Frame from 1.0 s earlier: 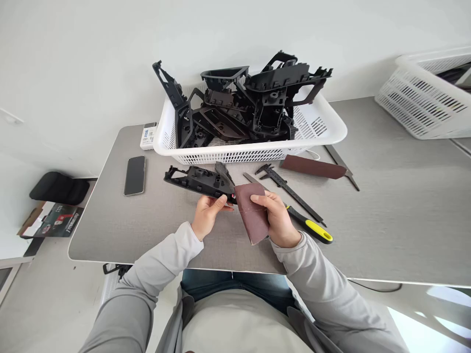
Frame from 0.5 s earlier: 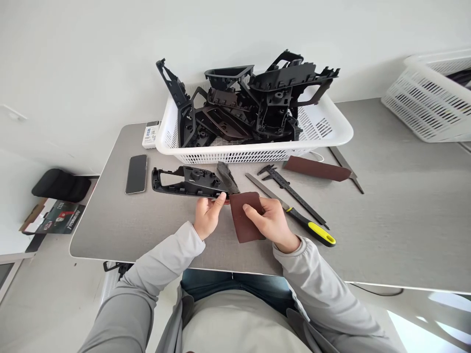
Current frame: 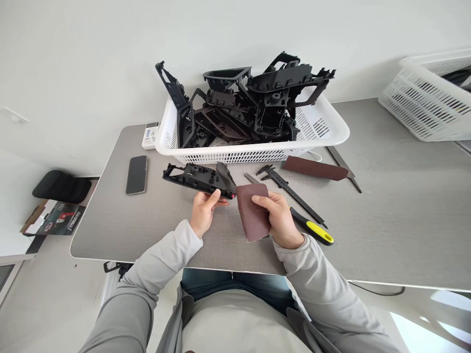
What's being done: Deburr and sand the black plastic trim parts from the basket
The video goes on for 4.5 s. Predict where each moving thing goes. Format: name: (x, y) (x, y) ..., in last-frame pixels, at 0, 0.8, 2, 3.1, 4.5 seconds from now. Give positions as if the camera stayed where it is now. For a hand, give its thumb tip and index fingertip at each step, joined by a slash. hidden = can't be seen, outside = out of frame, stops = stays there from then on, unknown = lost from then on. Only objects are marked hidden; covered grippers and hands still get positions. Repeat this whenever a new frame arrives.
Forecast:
black plastic trim part: (199, 180) (218, 192) (218, 188) (234, 193) (225, 192)
folded maroon sandpaper sheet: (253, 211) (249, 219) (244, 233) (258, 221) (251, 224)
left hand: (222, 189)/(220, 191) (238, 218)/(219, 198) (210, 211)/(214, 200) (214, 213)/(208, 211) (220, 213)/(205, 216)
right hand: (250, 198)/(249, 202) (246, 203)/(244, 205) (235, 216)/(233, 222) (257, 206)/(258, 210) (245, 208)/(242, 210)

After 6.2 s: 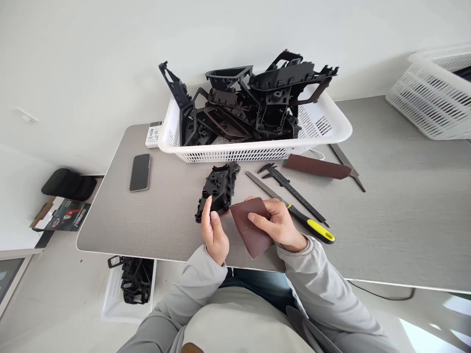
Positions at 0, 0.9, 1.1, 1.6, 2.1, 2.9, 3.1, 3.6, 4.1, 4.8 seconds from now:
black plastic trim part: (218, 191) (217, 191) (217, 190) (219, 188) (225, 185) (239, 195) (237, 194) (244, 205) (234, 203) (213, 195)
folded maroon sandpaper sheet: (252, 226) (254, 221) (251, 224) (250, 224) (251, 228) (265, 213) (261, 217) (270, 214) (267, 208) (243, 228)
left hand: (212, 214)/(210, 197) (218, 213)/(208, 199) (217, 211)/(204, 200) (219, 212)/(209, 201) (216, 210)/(206, 202) (238, 214)/(218, 196) (238, 213)/(215, 194) (206, 205)/(194, 192) (229, 210)/(221, 193) (209, 205)/(202, 195)
right hand: (244, 214)/(242, 221) (247, 206)/(241, 209) (243, 210)/(239, 213) (242, 210)/(239, 215) (243, 214)/(239, 215) (262, 198)/(264, 201) (258, 200)/(258, 205) (269, 198)/(271, 203) (268, 190)/(268, 196) (234, 219)/(238, 226)

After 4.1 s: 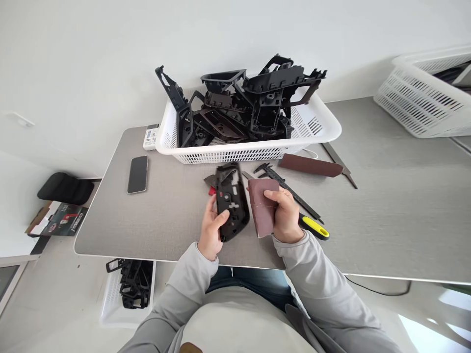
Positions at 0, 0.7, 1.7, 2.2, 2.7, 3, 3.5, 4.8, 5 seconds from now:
black plastic trim part: (231, 202) (210, 195) (210, 196) (210, 197) (210, 197) (211, 197) (209, 199) (198, 192) (197, 187)
folded maroon sandpaper sheet: (263, 206) (240, 226) (245, 222) (243, 224) (246, 220) (248, 220) (254, 206) (250, 190) (250, 190)
worn dark gray abrasive cloth: (214, 179) (214, 179) (214, 179) (214, 179) (214, 179) (214, 179) (214, 179) (224, 179) (223, 174)
left hand: (227, 209)/(218, 193) (207, 204)/(200, 196) unknown
right hand: (263, 189)/(263, 194) (231, 217)/(235, 225) (238, 207)/(235, 208) (235, 212)/(233, 214) (238, 211)/(237, 216) (240, 207)/(237, 211) (251, 196)/(249, 198) (225, 192)/(212, 177) (225, 190)/(212, 177)

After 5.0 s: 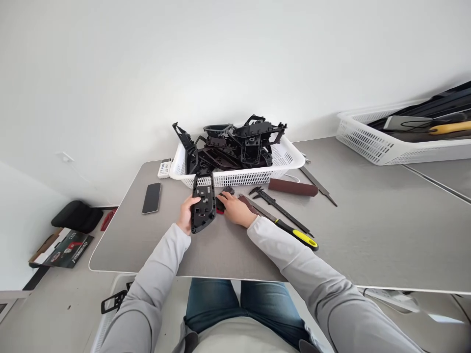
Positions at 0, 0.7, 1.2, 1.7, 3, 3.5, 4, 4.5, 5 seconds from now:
black plastic trim part: (203, 203) (209, 205) (210, 207) (214, 206) (218, 228) (214, 213) (214, 215) (219, 225) (215, 219)
worn dark gray abrasive cloth: (224, 196) (231, 187) (232, 204) (237, 204) (229, 199) (221, 217) (219, 212) (221, 202) (215, 213)
left hand: (201, 198)/(202, 196) (208, 206)/(210, 203) (207, 208)/(211, 205) (207, 208)/(213, 205) (221, 208)/(228, 210) (217, 207)/(216, 201) (212, 206)/(213, 201) (217, 206)/(227, 207) (209, 201)/(220, 207)
right hand: (227, 209)/(216, 199) (230, 185)/(234, 188) (227, 192)/(230, 197) (228, 195)/(225, 194) (235, 201)/(228, 198) (221, 224)/(213, 228) (220, 218)/(211, 219) (224, 205)/(217, 202) (224, 214)/(214, 214)

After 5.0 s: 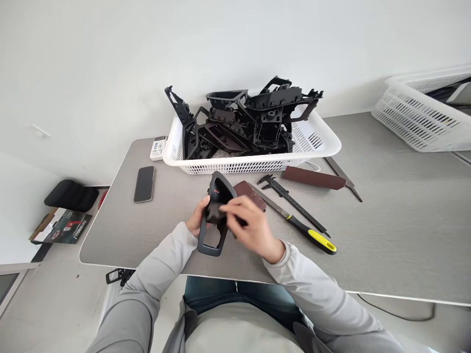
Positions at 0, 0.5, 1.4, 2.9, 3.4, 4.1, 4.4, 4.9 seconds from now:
black plastic trim part: (216, 214) (210, 210) (218, 224) (221, 224) (208, 206) (217, 205) (224, 222) (219, 228)
worn dark gray abrasive cloth: (218, 212) (229, 204) (226, 200) (219, 201) (236, 225) (242, 209) (246, 192) (232, 208)
left hand: (210, 194)/(222, 200) (204, 190)/(220, 194) (218, 200)/(226, 202) (215, 192)/(225, 206) (192, 182)/(214, 191) (214, 201)/(209, 187) (232, 224)/(227, 201) (236, 231)/(229, 209)
right hand: (229, 214)/(217, 214) (235, 209)/(224, 210) (226, 205)/(220, 205) (223, 209)/(209, 206) (227, 219)/(220, 223) (237, 200)/(234, 199) (248, 195)/(233, 191) (239, 206)/(223, 211)

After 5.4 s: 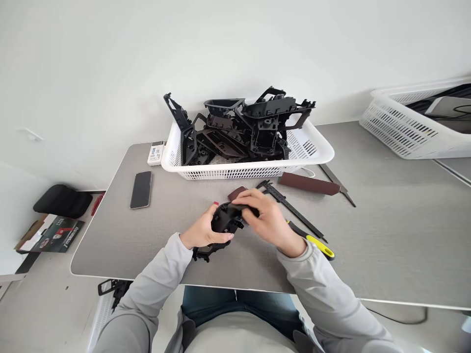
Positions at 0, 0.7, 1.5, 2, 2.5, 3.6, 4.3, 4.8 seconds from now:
black plastic trim part: (219, 231) (220, 233) (216, 229) (217, 221) (216, 218) (214, 215) (216, 216) (212, 213)
worn dark gray abrasive cloth: (241, 209) (241, 212) (236, 211) (258, 197) (252, 199) (243, 245) (238, 225) (215, 225)
left hand: (234, 237)/(226, 214) (236, 239)/(229, 216) (232, 233)/(224, 212) (228, 225)/(220, 205) (220, 215)/(215, 201) (214, 207)/(212, 200) (205, 196)/(214, 207) (204, 194)/(209, 203)
right hand: (244, 208)/(229, 209) (251, 206)/(239, 209) (245, 213)/(229, 215) (265, 198)/(251, 196) (253, 201)/(241, 197) (222, 227)/(227, 229) (226, 216)/(227, 217) (222, 226)/(210, 224)

